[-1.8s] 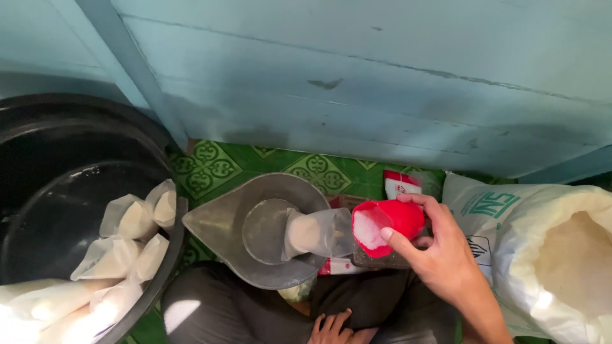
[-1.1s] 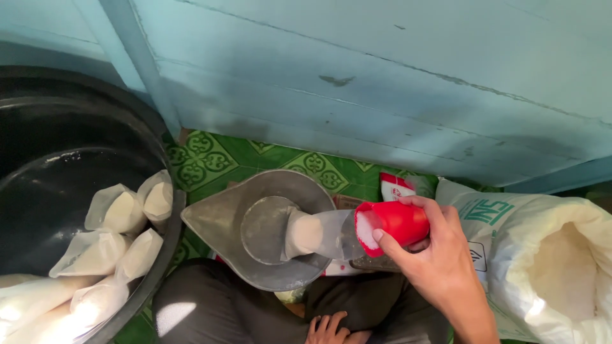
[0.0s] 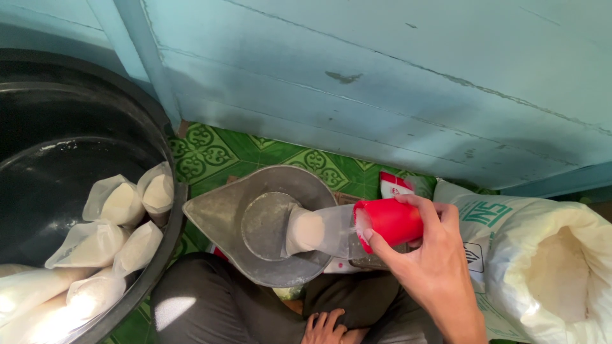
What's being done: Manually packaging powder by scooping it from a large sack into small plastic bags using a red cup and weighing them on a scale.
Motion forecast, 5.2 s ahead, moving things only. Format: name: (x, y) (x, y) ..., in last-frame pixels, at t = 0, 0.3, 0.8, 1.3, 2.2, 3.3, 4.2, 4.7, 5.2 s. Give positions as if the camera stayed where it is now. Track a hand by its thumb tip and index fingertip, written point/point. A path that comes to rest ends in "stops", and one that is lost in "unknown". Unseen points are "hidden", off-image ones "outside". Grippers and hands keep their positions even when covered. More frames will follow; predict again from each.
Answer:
red plastic cup: (389, 223) (386, 223) (385, 224) (387, 221) (385, 220) (407, 223) (378, 219) stops
right hand: (368, 236)/(403, 201) (368, 239)/(398, 199) (367, 240)/(398, 201) (365, 236)/(399, 196) (364, 235)/(398, 197) (409, 233)/(422, 202) (357, 240)/(390, 197) stops

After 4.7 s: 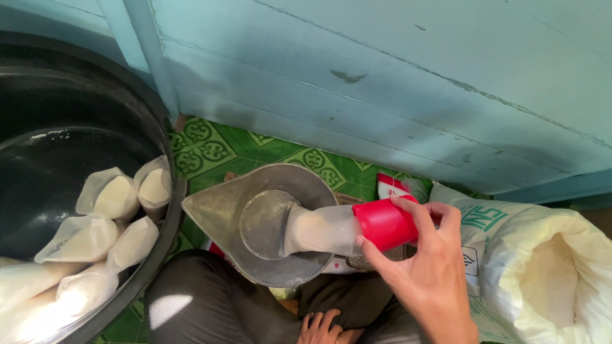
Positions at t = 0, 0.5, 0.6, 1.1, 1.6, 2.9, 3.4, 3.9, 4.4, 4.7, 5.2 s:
red plastic cup: (385, 224) (384, 222) (384, 222) (390, 222) (400, 238) (393, 312) (397, 308) stops
small clear plastic bag of powder: (315, 229) (315, 229) (315, 229) (315, 229) (315, 229) (364, 228) (322, 222) (328, 223) (327, 224) (329, 225) (380, 233)
left hand: (343, 331)/(335, 328) (340, 329)/(334, 330) (339, 330)/(335, 329) (337, 331)/(334, 330) (335, 333)/(331, 334) (372, 240)/(376, 210) (308, 228)/(318, 199) (321, 231)/(332, 203) (311, 225)/(319, 193) (317, 225)/(321, 195) (366, 246)/(372, 211)
right hand: (365, 245)/(397, 201) (361, 246)/(396, 201) (361, 246)/(396, 200) (367, 244)/(402, 197) (424, 245)/(415, 214) (414, 321)/(396, 299) (421, 317)/(401, 295) stops

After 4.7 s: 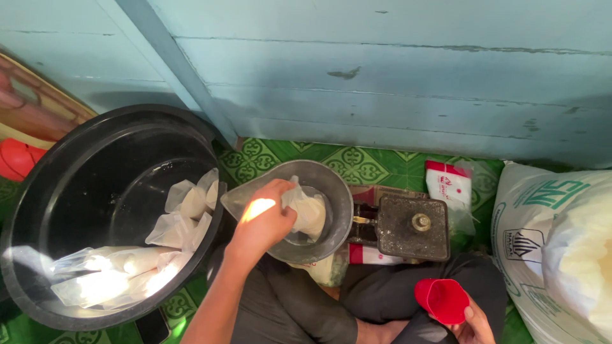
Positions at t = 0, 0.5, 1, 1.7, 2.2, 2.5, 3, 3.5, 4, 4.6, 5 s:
red plastic cup: (442, 300) (443, 300) (442, 302) (441, 302) (416, 277) (401, 245) (511, 223) outside (589, 205) (578, 211) (597, 196)
small clear plastic bag of powder: (306, 211) (339, 212) (345, 210) (345, 210) (345, 210) (345, 210) (345, 210) hidden hidden hidden hidden
left hand: (287, 211)/(293, 186) (323, 224)/(332, 193) (339, 204)/(346, 168) (352, 188)/(356, 170) (380, 318)/(379, 307) (400, 331)/(400, 311) (481, 323)/(487, 307) (478, 301)/(482, 296) (464, 308)/(479, 290) (464, 307)/(479, 291) (473, 304)/(479, 291)
right hand: (469, 309)/(451, 288) (471, 310)/(450, 287) (469, 310)/(447, 287) (469, 311)/(448, 288) (437, 282)/(425, 268) (423, 251)/(417, 222) (545, 250)/(554, 204) outside (589, 202)/(607, 194) (571, 222)/(592, 202) (587, 208)/outside

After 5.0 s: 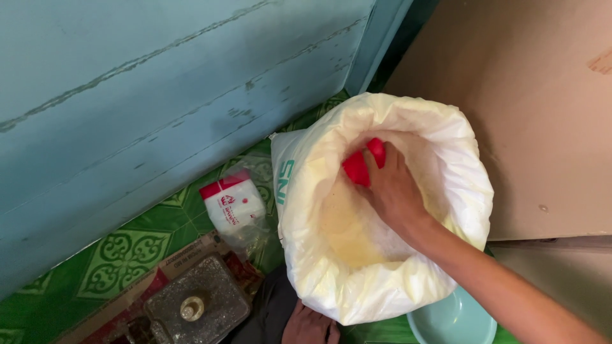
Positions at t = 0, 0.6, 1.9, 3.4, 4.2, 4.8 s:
red plastic cup: (362, 163) (364, 166) (347, 190) (385, 152) stops
right hand: (358, 186)/(365, 149) (362, 198)/(366, 157) (347, 212)/(346, 174) (345, 201)/(348, 199) (350, 195)/(348, 189) (342, 205)/(345, 200)

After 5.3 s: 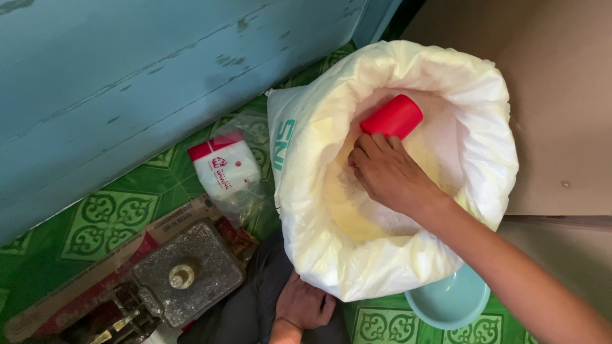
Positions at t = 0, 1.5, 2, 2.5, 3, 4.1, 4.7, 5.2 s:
right hand: (354, 170)/(355, 160) (361, 177)/(359, 180) (369, 178)/(359, 184) (367, 182)/(362, 188) (389, 188)/(387, 195) (445, 252)/(444, 252) (445, 257)/(446, 252) (515, 229)/(517, 236)

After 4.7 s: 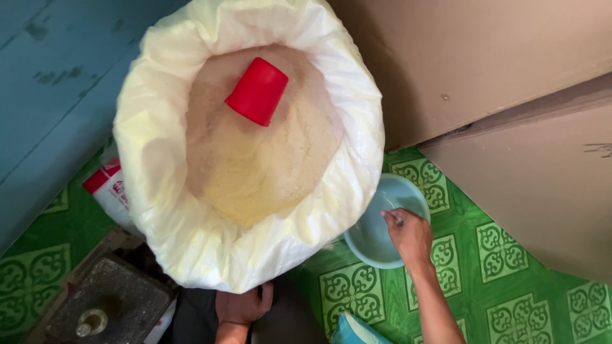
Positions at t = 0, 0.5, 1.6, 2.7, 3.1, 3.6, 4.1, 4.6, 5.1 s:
red plastic cup: (257, 92) (257, 92) (256, 101) (247, 112) (247, 112) (247, 112) (242, 112) (289, 108) (296, 127)
left hand: (272, 286)/(271, 260) (269, 284)/(267, 260) (262, 289)/(264, 265) (260, 289)/(262, 271) stops
right hand: (386, 219)/(387, 215) (404, 178)/(413, 184) (253, 137)/(230, 86) (293, 154)/(296, 156) (296, 151)/(299, 154) (283, 158)/(285, 158) (233, 141)/(225, 86) (262, 143)/(252, 87) (268, 149)/(273, 110)

